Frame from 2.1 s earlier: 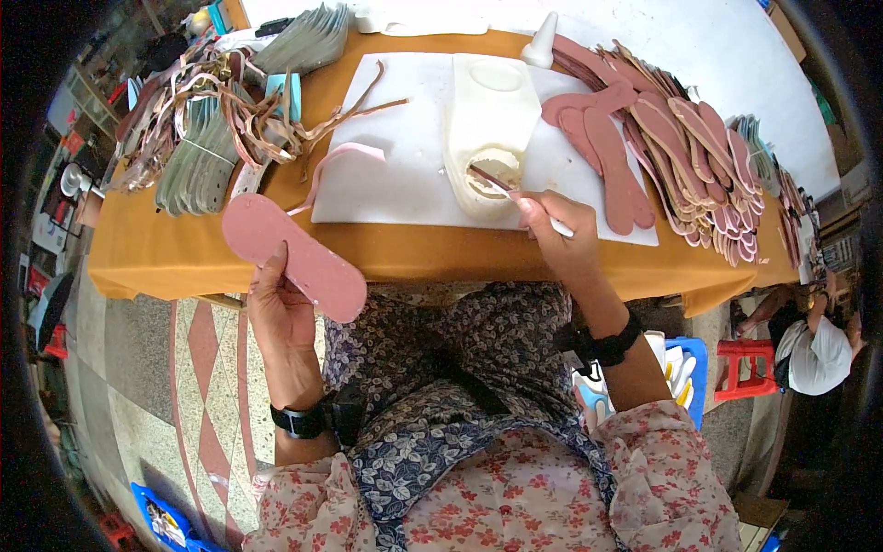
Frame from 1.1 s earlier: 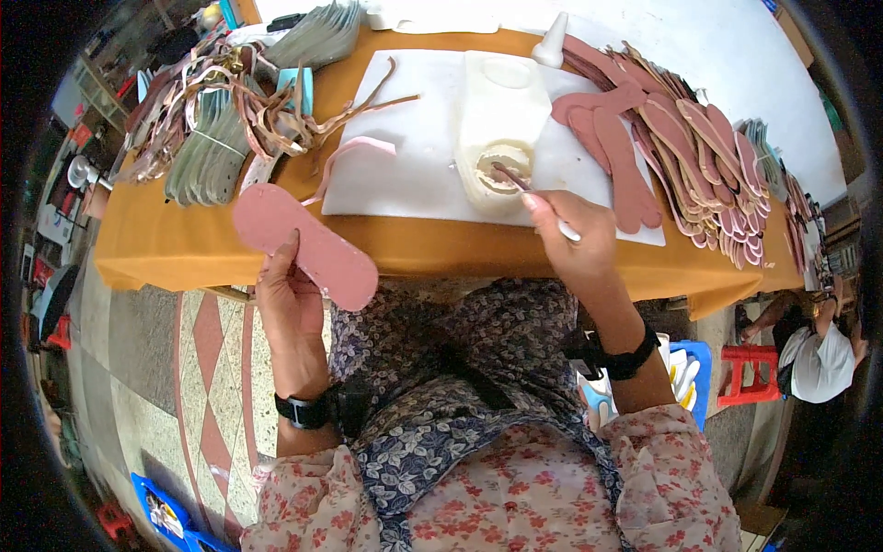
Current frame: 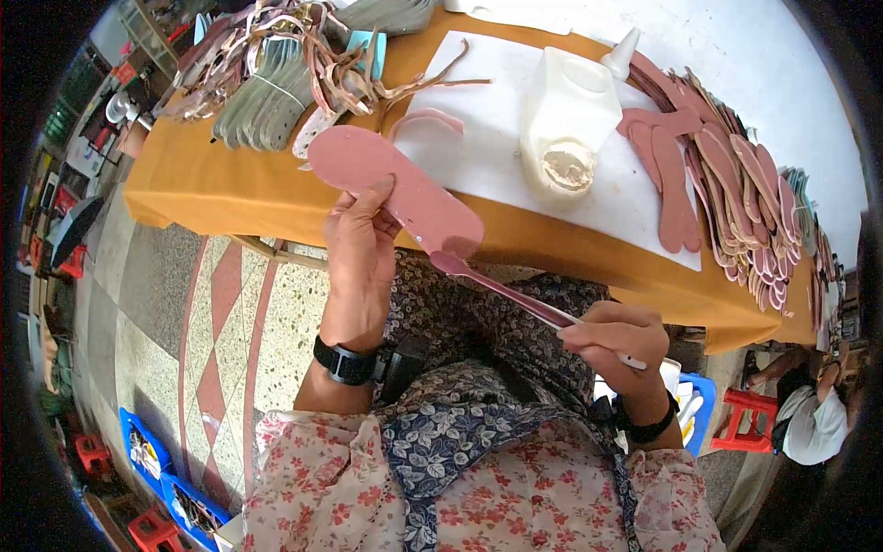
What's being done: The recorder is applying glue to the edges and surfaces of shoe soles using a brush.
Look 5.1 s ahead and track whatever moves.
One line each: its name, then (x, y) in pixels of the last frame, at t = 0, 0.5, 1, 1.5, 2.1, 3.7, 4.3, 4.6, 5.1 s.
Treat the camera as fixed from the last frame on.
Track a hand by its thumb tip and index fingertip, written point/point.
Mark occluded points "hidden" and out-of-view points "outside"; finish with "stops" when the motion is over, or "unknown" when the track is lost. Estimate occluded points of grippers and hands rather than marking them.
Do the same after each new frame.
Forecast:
pink shoe insole: (397, 189) (399, 192) (392, 192) (395, 197) (407, 202) (369, 204) stops
purple and white toothbrush: (535, 306) (518, 305) (535, 313) (562, 301) (560, 267) (584, 200) (572, 177) (571, 179) (578, 191)
left hand: (381, 177)/(379, 170) (386, 182)/(384, 172) (377, 182)/(376, 174) (377, 180)/(377, 174) (390, 186)/(394, 178) (353, 191)/(354, 181) stops
right hand: (577, 352)/(568, 335) (547, 357)/(541, 332) (567, 366)/(563, 340) (606, 354)/(598, 337) (619, 307)/(597, 297) (567, 221)/(584, 218) (525, 187)/(560, 185) (539, 190)/(566, 198) (571, 197)/(576, 196)

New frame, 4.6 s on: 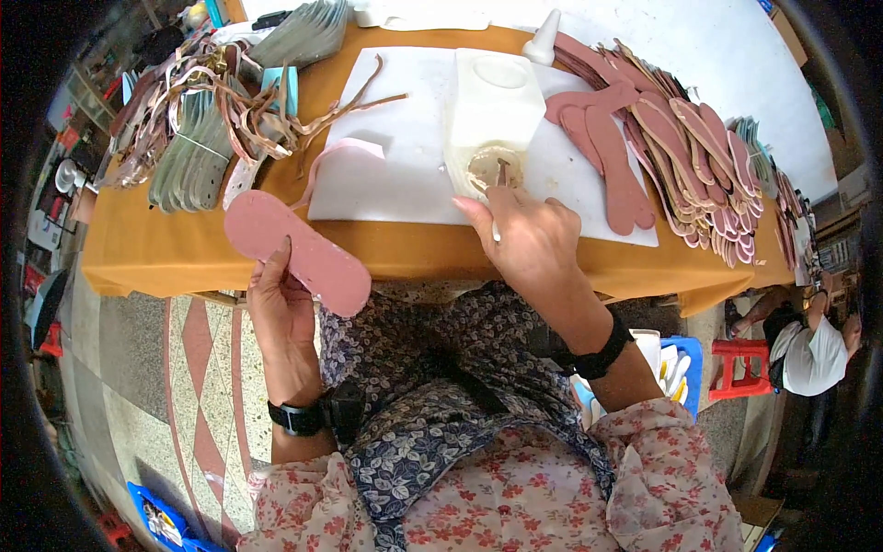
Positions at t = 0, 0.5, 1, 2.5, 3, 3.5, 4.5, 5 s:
pink shoe insole: (298, 253) (299, 251) (299, 253) (330, 245) (340, 246) (334, 246) (333, 238) (329, 235)
purple and white toothbrush: (499, 186) (509, 197) (542, 185) (495, 282) (484, 271) (495, 288) (494, 282) (496, 298)
left hand: (280, 244)/(280, 229) (278, 243)/(278, 226) (279, 244)/(280, 230) (308, 236)/(311, 225) (321, 236)/(322, 223) (313, 237)/(313, 222) (314, 228)/(315, 217) (310, 225)/(311, 215)
right hand: (466, 205)/(497, 207) (502, 206)/(509, 202) (570, 170)/(539, 182) (583, 297)/(533, 299) (562, 285)/(519, 287) (569, 315)/(533, 316) (562, 306)/(527, 306) (564, 327)/(529, 323)

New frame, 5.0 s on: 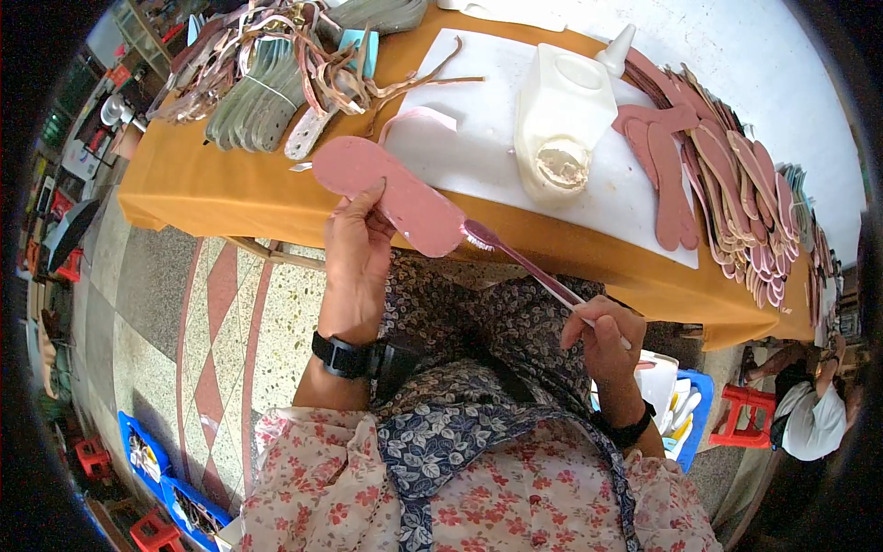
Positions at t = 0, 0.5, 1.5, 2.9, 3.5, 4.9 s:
pink shoe insole: (390, 195) (380, 190) (370, 200) (391, 193) hidden (394, 198)
purple and white toothbrush: (546, 282) (589, 251) (581, 186) (567, 287) (536, 296) (525, 307)
left hand: (374, 182)/(376, 173) (364, 180)/(363, 171) (358, 187)/(356, 170) (378, 181)/(374, 174) unknown
right hand: (606, 320)/(572, 312) (642, 301)/(608, 288) (576, 191)/(578, 189) (627, 322)/(608, 309) (581, 326)/(572, 313) (561, 346)/(552, 330)

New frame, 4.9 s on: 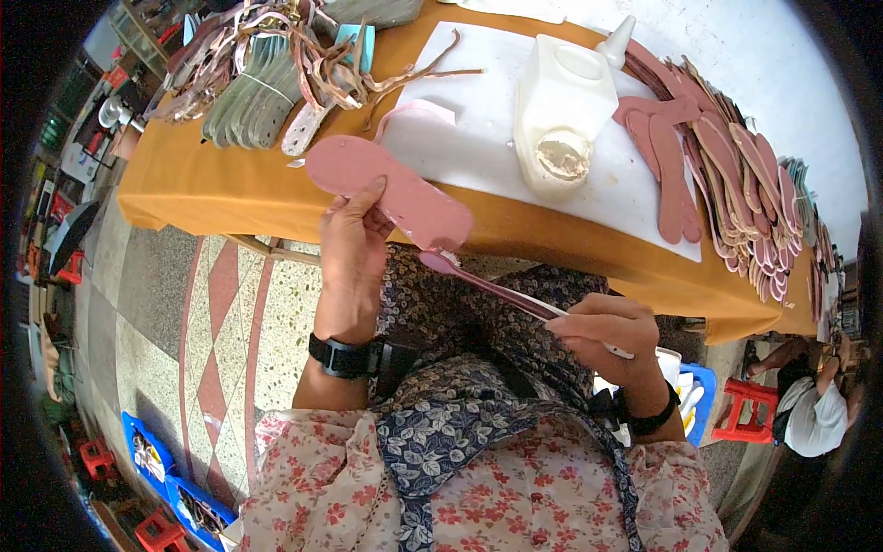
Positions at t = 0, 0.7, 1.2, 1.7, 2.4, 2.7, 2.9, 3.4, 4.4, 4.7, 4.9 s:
pink shoe insole: (392, 192) (408, 206) (425, 212) (437, 215) (416, 222) (376, 219) (345, 219) (270, 249) (325, 251) (358, 268) (376, 272)
purple and white toothbrush: (526, 302) (553, 249) (638, 204) (617, 182) (604, 187) stops
light pink edging strip: (384, 121) (384, 121) (384, 121) (384, 121) (384, 121) (384, 121) (384, 121) (384, 121) (422, 247) (466, 301) (488, 315)
left hand: (375, 179)/(374, 176) (396, 191)/(398, 177) (417, 202)/(414, 189) (435, 216)/(430, 198) (412, 221)/(408, 203) (371, 213)/(366, 195) (338, 214)/(334, 197) (261, 250)/(258, 232) (324, 257)/(315, 233) (357, 274)/(351, 247) (372, 278)/(372, 249)
right hand: (563, 341)/(554, 325) (608, 271)/(579, 267) (675, 228)/(653, 221) (650, 200)/(631, 199) (635, 234)/(641, 227) (646, 245)/(652, 236) (610, 238)/(614, 226) (407, 206)/(405, 189) (425, 244)/(417, 244) (471, 279)/(460, 292) (486, 290)/(477, 308)

